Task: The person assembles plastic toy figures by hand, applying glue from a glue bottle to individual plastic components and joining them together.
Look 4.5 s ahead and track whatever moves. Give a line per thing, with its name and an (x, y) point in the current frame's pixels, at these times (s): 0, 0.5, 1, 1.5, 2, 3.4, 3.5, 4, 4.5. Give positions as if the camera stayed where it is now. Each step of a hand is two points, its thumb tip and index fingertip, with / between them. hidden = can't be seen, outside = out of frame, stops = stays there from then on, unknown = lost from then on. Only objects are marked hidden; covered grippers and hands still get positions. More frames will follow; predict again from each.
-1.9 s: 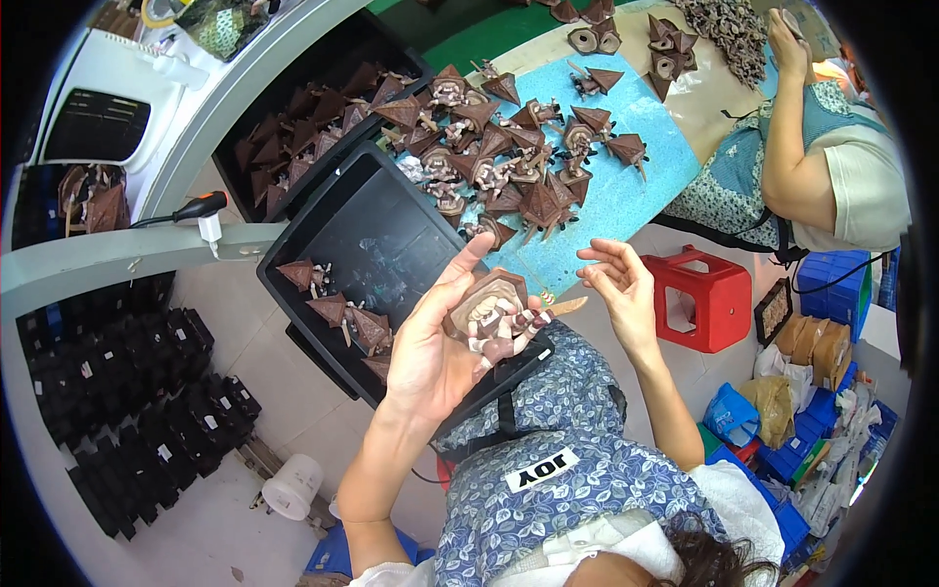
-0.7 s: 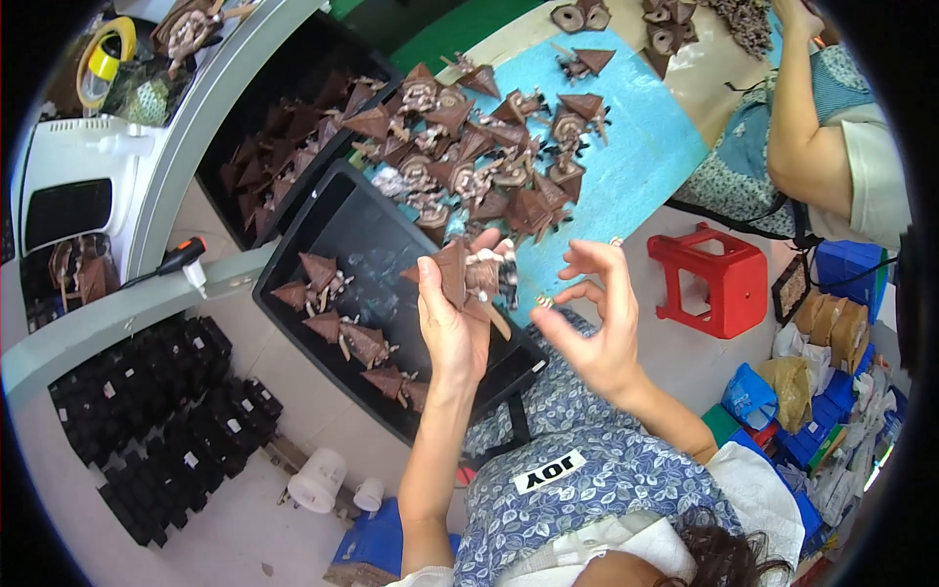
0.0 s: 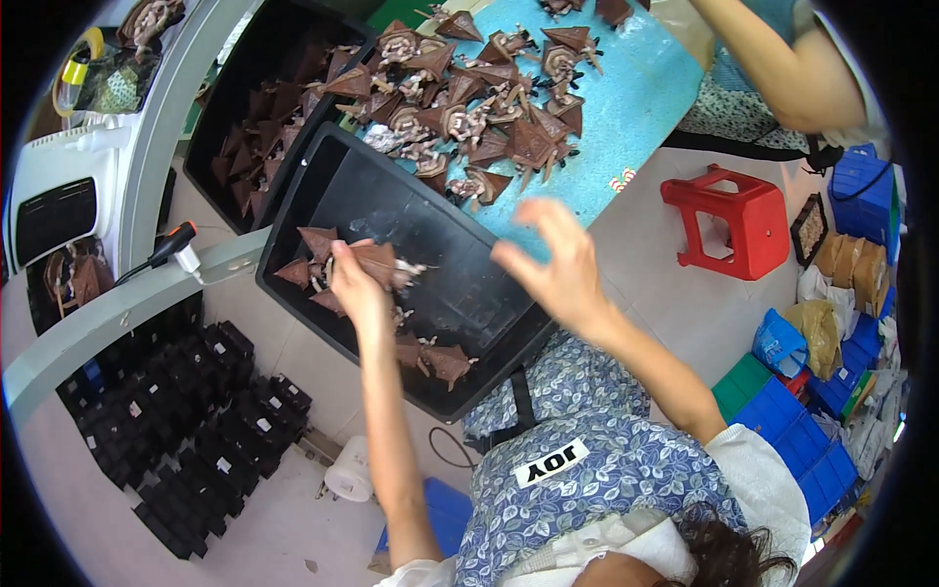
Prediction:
brown pyramid-headed toy figure: (381, 266) (356, 323) (369, 271) (348, 259) stops
brown pyramid-headed toy figure: (530, 145) (532, 139) (538, 139) (463, 284) (476, 308) (388, 284) stops
brown pyramid-headed toy figure: (550, 126) (550, 126) (550, 126) (550, 126) (550, 126) (468, 307) (483, 312) (496, 321) (490, 359)
left hand: (335, 242)/(368, 242) (325, 277)/(324, 284) (334, 246)/(348, 256) (429, 252)/(444, 223) (428, 263)/(459, 267) (413, 272)/(446, 262) (422, 277)/(462, 269) (428, 276)/(493, 264) (427, 282)/(450, 305)
right hand: (504, 251)/(523, 220) (518, 158)/(542, 115) (526, 160)/(549, 120) (471, 317)/(462, 245) (485, 343)/(496, 302) (506, 322)/(518, 259) (498, 324)/(504, 303) (500, 349)/(520, 315) (494, 389)/(523, 361)

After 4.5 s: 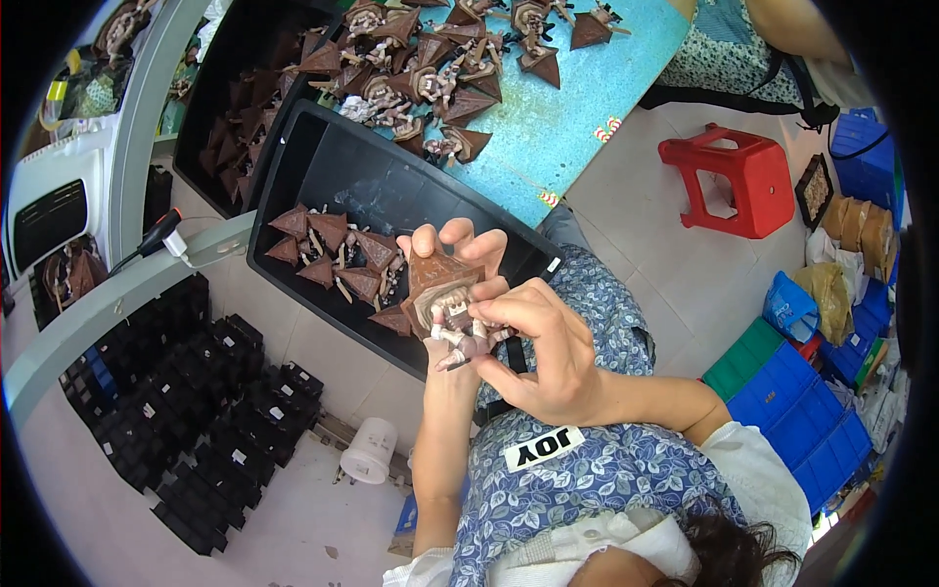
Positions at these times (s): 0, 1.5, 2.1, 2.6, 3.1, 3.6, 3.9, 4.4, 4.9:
brown pyramid-headed toy figure: (448, 301) (403, 275) stops
brown pyramid-headed toy figure: (461, 144) (476, 250) (458, 273) (463, 246) (449, 241) (454, 248) (445, 273) (454, 301) (447, 306)
left hand: (399, 240)/(419, 258) (404, 215)/(461, 211) (396, 237)/(437, 237) (407, 238)/(453, 218) (393, 223)/(440, 214) (387, 212)/(431, 214) (393, 223)/(417, 238) (451, 295)/(436, 290) (453, 303)/(428, 301)
right hand: (471, 344)/(489, 305) (519, 205)/(523, 166) (476, 314)/(488, 275) (465, 258)/(485, 261) (472, 257)/(474, 237) (475, 277)/(484, 252) (481, 308)/(482, 278) (472, 305)/(474, 290) (590, 50)/(624, 31)

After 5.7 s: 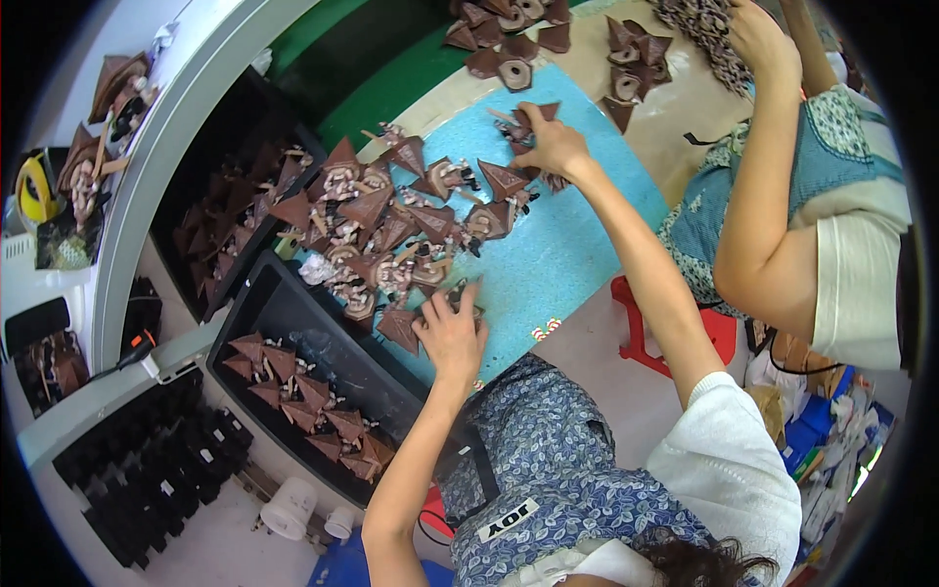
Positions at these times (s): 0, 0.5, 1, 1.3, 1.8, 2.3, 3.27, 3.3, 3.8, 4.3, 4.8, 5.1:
brown pyramid-headed toy figure: (528, 129) (372, 258) (358, 404) (362, 438) (357, 462) (347, 495) (272, 340) (267, 355) stops
brown pyramid-headed toy figure: (401, 326) (401, 326) (401, 326) (401, 326) (401, 326) (401, 326) (417, 329) (419, 329) (369, 419) (355, 423) (347, 392) (323, 346)
brown pyramid-headed toy figure: (455, 302) (431, 347) (441, 363) (446, 372) stops
left hand: (479, 324)/(473, 286) (459, 341)/(417, 325) (349, 418)/(349, 380) (363, 398)/(377, 387) (335, 410)/(369, 397) (330, 412)/(354, 434) (289, 326)/(272, 323) (308, 343)/(286, 331) (323, 395)/(360, 387) (305, 390)/(340, 394) (308, 357)/(335, 370) (303, 327)/(299, 330)
right hand: (513, 168)/(517, 107) (404, 285)/(366, 233) (385, 409)/(396, 373) (377, 405)/(378, 399) (378, 459)/(371, 417) (387, 496)/(368, 489) (405, 327)/(411, 314) (410, 325)/(420, 317) (372, 431)/(385, 413) (360, 452)/(381, 435) (386, 451)/(395, 430) (476, 329)/(510, 297)

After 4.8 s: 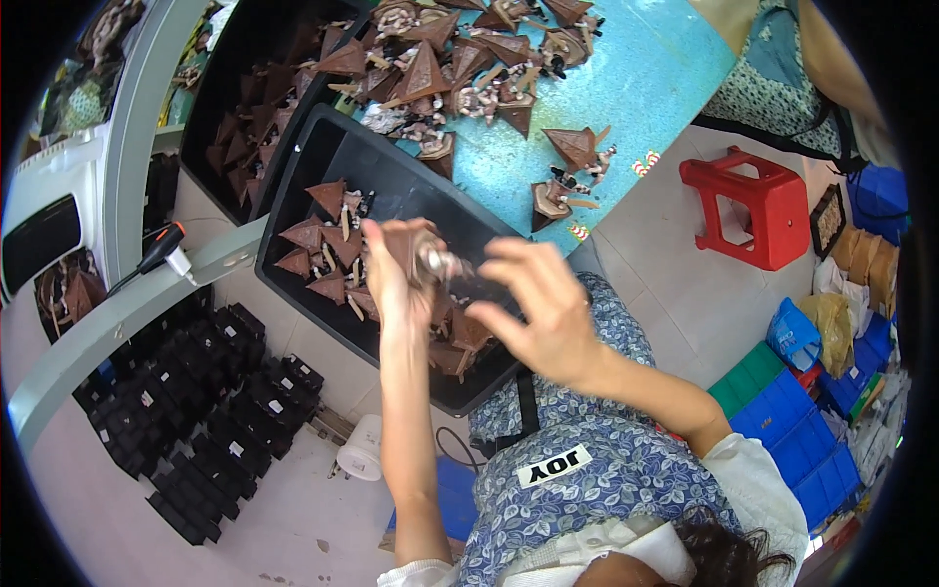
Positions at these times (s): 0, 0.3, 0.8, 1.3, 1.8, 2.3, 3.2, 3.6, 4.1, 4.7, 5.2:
brown pyramid-headed toy figure: (423, 257) (386, 222) (361, 214) stops
brown pyramid-headed toy figure: (577, 148) (577, 148) (477, 257) (483, 265) (437, 262) (397, 246) stops
brown pyramid-headed toy figure: (553, 201) (553, 201) (553, 201) (553, 201) (553, 201) (530, 234) (494, 295) (486, 316) (450, 276) hidden hidden
brown pyramid-headed toy figure: (437, 151) (437, 151) (437, 151) (437, 151) (437, 151) (437, 151) (437, 151) (437, 151) (437, 151) (472, 165) (475, 271)
left hand: (368, 219)/(405, 229) (360, 200)/(355, 210) (395, 233)/(430, 216) (407, 231)/(471, 218) (392, 232)/(437, 238) (419, 264)/(423, 251) (430, 254)/(490, 257) (444, 247)/(465, 274) (426, 250)/(426, 255) (448, 242)/(431, 231) (435, 235)/(486, 211)
right hand: (484, 308)/(495, 271) (564, 165)/(596, 124) (529, 264)/(560, 193) (495, 309)/(505, 250) (524, 287)/(543, 244) (558, 246)/(559, 231) (519, 326)/(528, 281) (514, 359)/(525, 313) (496, 206)/(508, 184) (483, 176)/(488, 152) (542, 265)/(518, 242)

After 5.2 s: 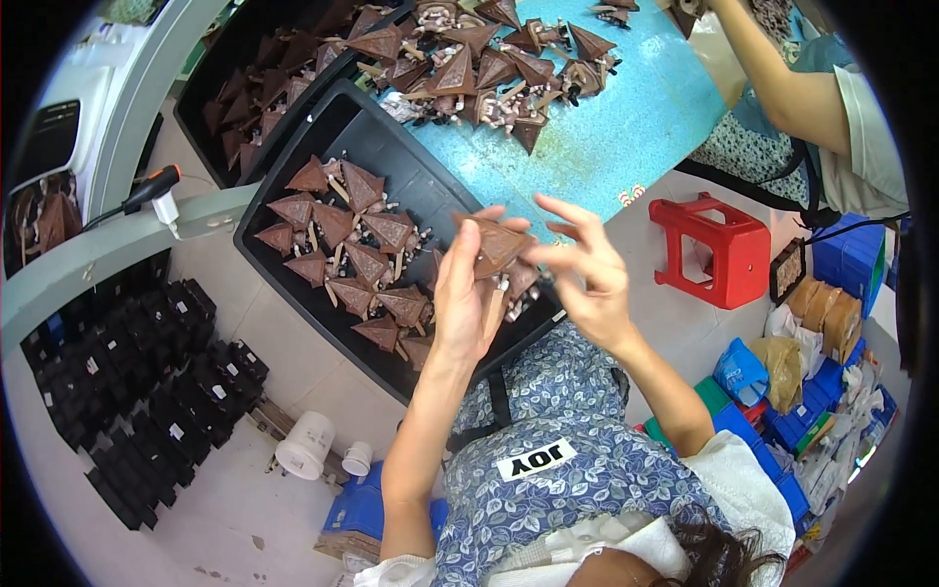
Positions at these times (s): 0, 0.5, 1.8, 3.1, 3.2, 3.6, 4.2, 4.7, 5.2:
brown pyramid-headed toy figure: (456, 75) (456, 75) (456, 75) (502, 214) (509, 219) (502, 237) (547, 232) (422, 285) (371, 328)
brown pyramid-headed toy figure: (528, 128) (528, 128) (543, 112) (551, 169) stops
left hand: (458, 222)/(504, 211) (444, 224)/(484, 228) (481, 268)/(461, 245) (467, 162)/(518, 173) (463, 165)/(519, 164) (452, 179)/(507, 187) (493, 213)/(511, 173) (368, 272)/(409, 235) (311, 336)/(337, 290)
right hand: (548, 267)/(535, 241) (525, 306)/(538, 281) (499, 121)/(556, 98) (564, 243)/(573, 203) (557, 250)/(584, 206) (533, 274)/(545, 243) (545, 260)/(583, 258) (374, 17)/outside (141, 36)/(143, 3)

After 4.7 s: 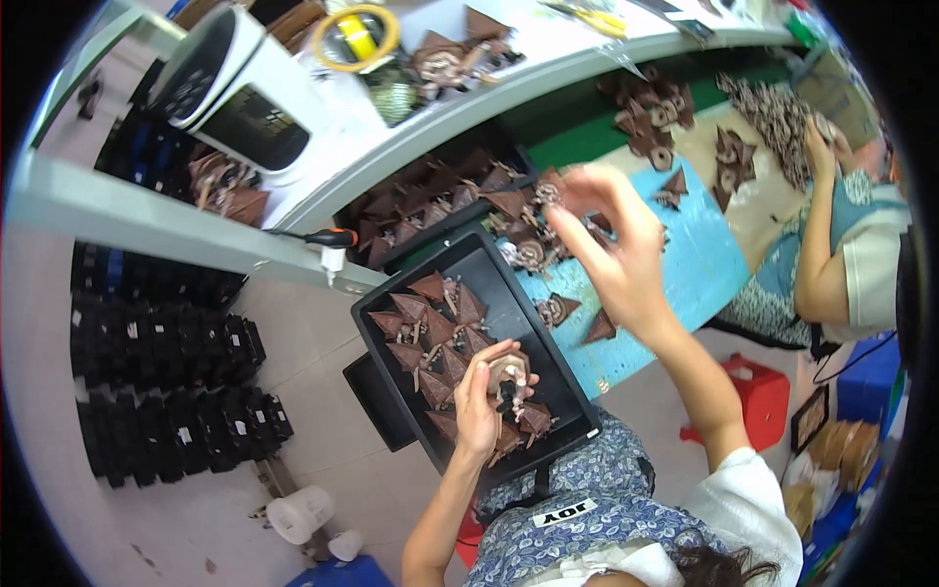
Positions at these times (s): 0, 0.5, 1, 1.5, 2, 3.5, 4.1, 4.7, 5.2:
brown pyramid-headed toy figure: (508, 382) (475, 394) (472, 404) (498, 436) (504, 440) (461, 412) (505, 416) (520, 423) (523, 428)
white glue bottle: hidden (375, 94) (528, 405) (554, 422) (553, 416) (360, 106) hidden hidden hidden
left hand: (478, 360)/(510, 344) (419, 392)/(448, 367) (394, 420)/(431, 375) (418, 473)/(458, 396) (430, 473)/(472, 399) (424, 409)/(431, 385) (477, 403)/(473, 378) (498, 403)/(500, 381) (498, 414)/(501, 392)
right hand: (551, 215)/(568, 187) (362, 111)/(370, 83) (513, 435)/(504, 395) (531, 453)/(536, 402) (530, 449)/(537, 397) (368, 114)/(370, 65) (477, 485)/(440, 367) (487, 483)/(471, 371) (501, 493)/(469, 380)

